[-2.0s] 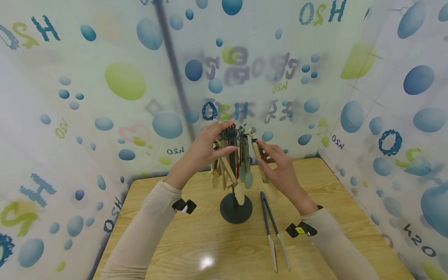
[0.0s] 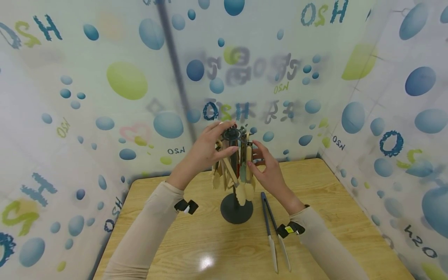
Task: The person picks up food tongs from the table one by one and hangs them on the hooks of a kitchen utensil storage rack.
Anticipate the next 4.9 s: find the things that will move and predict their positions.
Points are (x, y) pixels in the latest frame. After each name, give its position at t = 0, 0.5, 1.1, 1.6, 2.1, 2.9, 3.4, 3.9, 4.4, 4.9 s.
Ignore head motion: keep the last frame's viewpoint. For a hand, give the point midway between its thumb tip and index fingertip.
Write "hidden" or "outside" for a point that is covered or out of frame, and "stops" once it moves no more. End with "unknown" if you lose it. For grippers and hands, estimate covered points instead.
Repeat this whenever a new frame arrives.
blue-handled tongs with white tips: (272, 230) (272, 230) (272, 230) (272, 230) (272, 231) (273, 231) (274, 225) (276, 201) (273, 172) (266, 167)
right hand: (247, 152) (246, 152) (258, 176) (263, 205) (263, 205) (264, 205) (263, 195) (266, 171) (263, 148) (254, 143)

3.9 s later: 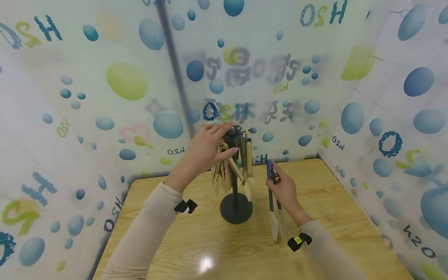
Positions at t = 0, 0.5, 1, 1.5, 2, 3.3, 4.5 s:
blue-handled tongs with white tips: (275, 201) (271, 171) (265, 166) (259, 165) (255, 167) (258, 163) (251, 166)
right hand: (266, 171) (263, 148) (254, 143) (249, 146) (245, 148) (247, 137) (241, 141)

